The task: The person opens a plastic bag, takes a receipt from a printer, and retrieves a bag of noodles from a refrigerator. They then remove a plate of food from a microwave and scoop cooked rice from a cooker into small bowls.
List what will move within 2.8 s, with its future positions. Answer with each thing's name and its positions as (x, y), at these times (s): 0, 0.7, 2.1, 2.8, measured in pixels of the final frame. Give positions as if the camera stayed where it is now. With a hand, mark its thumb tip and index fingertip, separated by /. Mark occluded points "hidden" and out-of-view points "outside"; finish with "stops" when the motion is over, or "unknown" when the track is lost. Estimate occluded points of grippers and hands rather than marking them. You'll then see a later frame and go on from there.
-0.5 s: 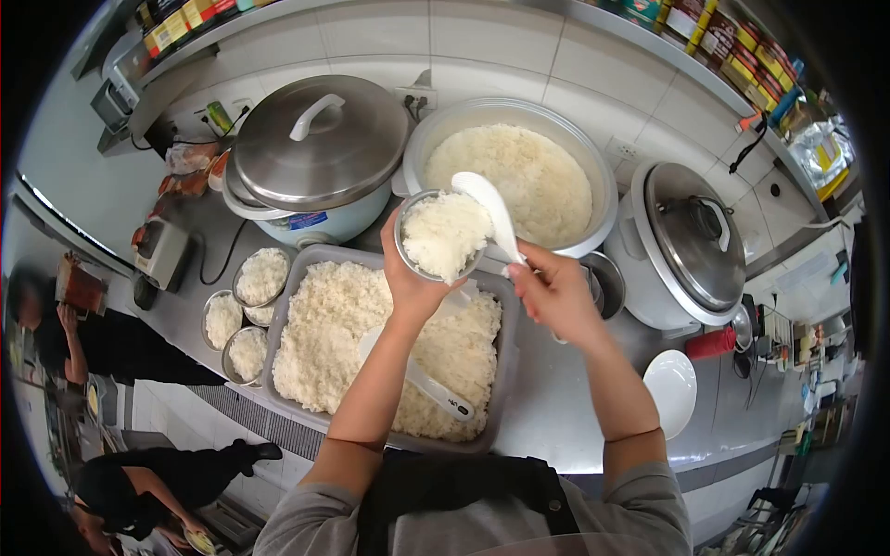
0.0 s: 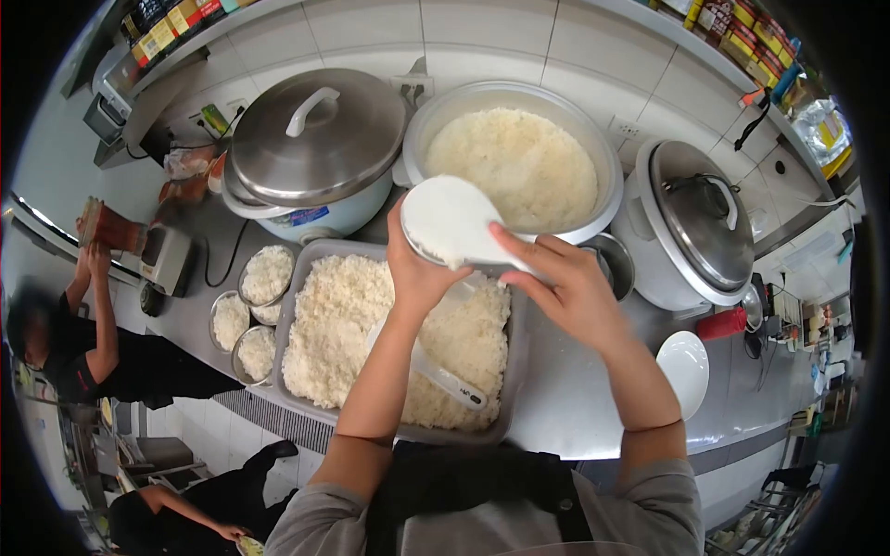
small metal bowl of rice: (442, 227) (416, 259) (312, 384) (306, 339)
small white rice paddle: (470, 229) (440, 263) (440, 308) (440, 308)
steel rice cooker lid with white handle: (318, 135) (318, 135) (309, 116) (501, 149)
left hand: (473, 259)/(419, 198) (451, 298)/(397, 223) (270, 336)/(268, 330) (320, 349)/(305, 317)
right hand: (510, 285)/(496, 231) (489, 304)/(465, 267) (308, 68)/(310, 60) (529, 122)/(519, 109)

